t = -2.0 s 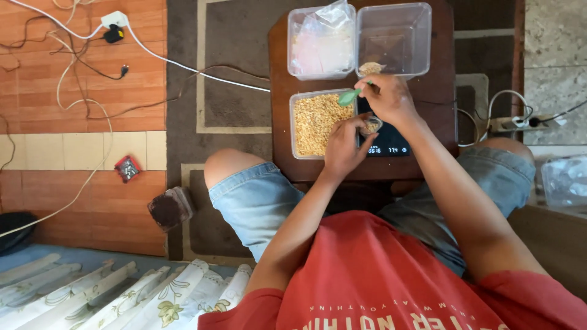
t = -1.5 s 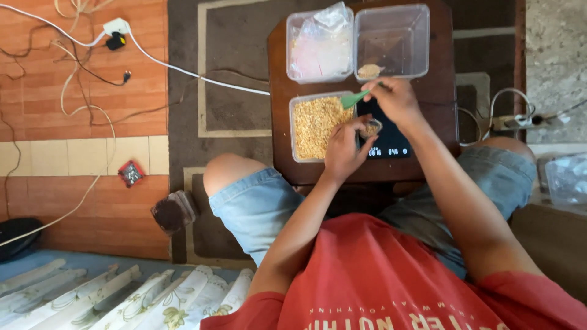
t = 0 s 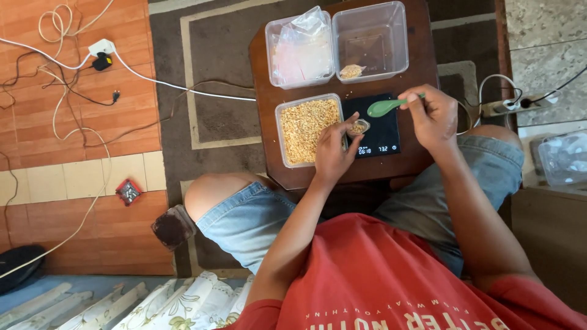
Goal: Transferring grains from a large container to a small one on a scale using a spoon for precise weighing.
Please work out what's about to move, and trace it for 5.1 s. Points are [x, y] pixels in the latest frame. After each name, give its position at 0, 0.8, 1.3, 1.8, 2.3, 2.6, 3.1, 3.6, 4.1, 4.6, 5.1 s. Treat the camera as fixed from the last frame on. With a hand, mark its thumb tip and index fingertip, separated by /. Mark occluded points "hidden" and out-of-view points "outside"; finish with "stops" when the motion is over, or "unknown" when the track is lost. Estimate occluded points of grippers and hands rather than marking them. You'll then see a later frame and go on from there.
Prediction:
green plastic spoon: [390, 105] [383, 101] [360, 91] [331, 103] [358, 93] [377, 102] [375, 114] [358, 124] [357, 128] stops
left hand: [362, 133]/[351, 127] [359, 132]/[355, 129] [360, 132]/[350, 125] [360, 135]/[346, 124] [362, 135]/[349, 125] [363, 136]/[348, 125] [364, 138]/[350, 125] [361, 137]/[351, 124] [361, 135]/[350, 113] stops
right hand: [410, 94]/[400, 100] [408, 99]/[396, 98] [378, 80]/[368, 84] [335, 90]/[332, 98] [375, 76]/[365, 82] [395, 86]/[384, 92] [389, 103]/[381, 111] [367, 124]/[359, 129] [365, 129]/[361, 135] [361, 131]/[361, 137] [366, 127]/[364, 132]

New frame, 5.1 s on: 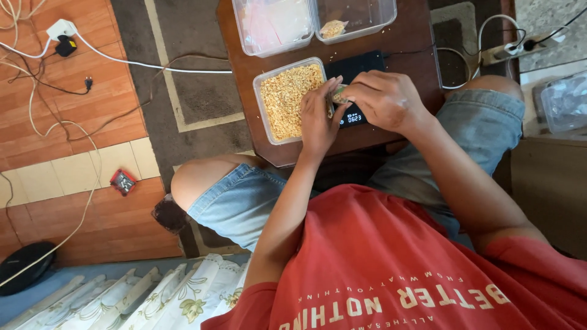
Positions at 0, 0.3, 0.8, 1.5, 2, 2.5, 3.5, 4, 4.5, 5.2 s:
green plastic spoon: [339, 94] [343, 91] [348, 85] [357, 77] [299, 65] [310, 61] [359, 76] hidden hidden [341, 95]
right hand: [348, 91]/[348, 98] [349, 91]/[349, 98] [345, 92]/[345, 94] [366, 70]/[359, 73] [305, 57]/[301, 60] [320, 48]/[312, 52] [373, 68]/[362, 69] [347, 92]/[346, 98] stops

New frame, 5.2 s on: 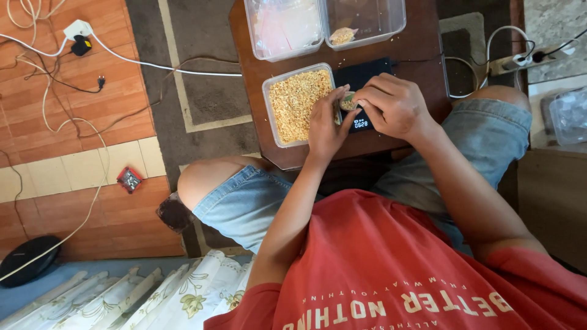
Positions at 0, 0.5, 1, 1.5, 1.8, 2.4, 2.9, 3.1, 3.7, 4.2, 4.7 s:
green plastic spoon: [349, 100] [349, 102] [325, 66] [318, 71] [342, 60] [369, 80] [360, 88] [355, 63] [317, 71] [354, 60] [363, 91]
right hand: [358, 95]/[357, 103] [355, 94]/[357, 104] [341, 59]/[329, 56] [328, 58]/[319, 62] [356, 45]/[345, 48] [382, 69]/[371, 70] [372, 71]/[365, 83] [369, 46]/[360, 51] [330, 62]/[319, 63] [370, 46]/[358, 46] [374, 80]/[369, 85]

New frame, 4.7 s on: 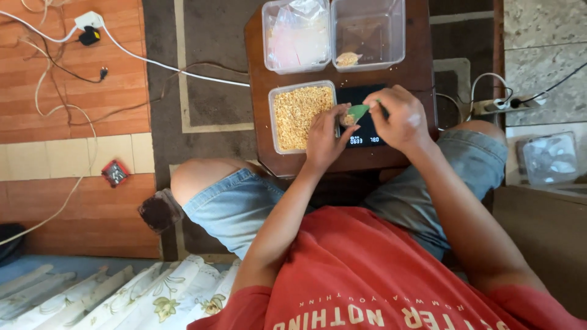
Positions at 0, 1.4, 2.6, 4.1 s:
green plastic spoon: [361, 110] [339, 81] [359, 66] [356, 69]
small clear container of grains: [347, 119] [363, 118] stops
left hand: [361, 126]/[344, 108] [371, 126]/[357, 109] stops
right hand: [372, 102]/[367, 106] [349, 71]/[342, 71] [370, 50]/[361, 53] [368, 54]/[359, 59]

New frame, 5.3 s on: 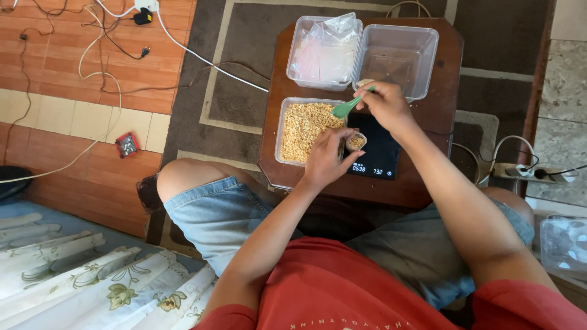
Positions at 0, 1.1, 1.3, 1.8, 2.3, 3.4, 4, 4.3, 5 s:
green plastic spoon: [350, 104] [365, 110] [357, 99] [340, 113] [363, 99] [362, 126] [369, 111] [371, 95] [345, 105]
right hand: [360, 92]/[353, 94] [377, 95]/[367, 102] [369, 93]/[359, 90] [349, 105]/[342, 109] [374, 88]/[367, 88] [371, 115]/[364, 119] [384, 96]/[372, 100] [392, 82]/[380, 82] [352, 100]/[348, 100]

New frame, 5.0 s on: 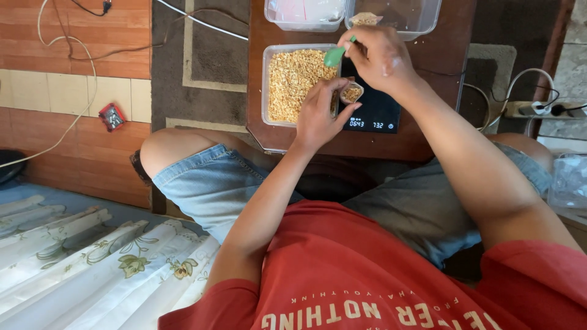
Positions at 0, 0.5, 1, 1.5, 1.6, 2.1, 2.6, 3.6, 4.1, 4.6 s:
green plastic spoon: [338, 52] [342, 50] [344, 48] [366, 53] [364, 60] [359, 79] [340, 55] [370, 61] [350, 99] hidden
right hand: [347, 45]/[341, 45] [355, 42]/[343, 40] [357, 35]/[348, 36] [382, 32]/[370, 37] [376, 42]/[367, 47] [367, 69]/[364, 76] [351, 47]/[342, 45] [382, 44]/[371, 49] [359, 95]/[357, 96] [361, 89]/[359, 92]

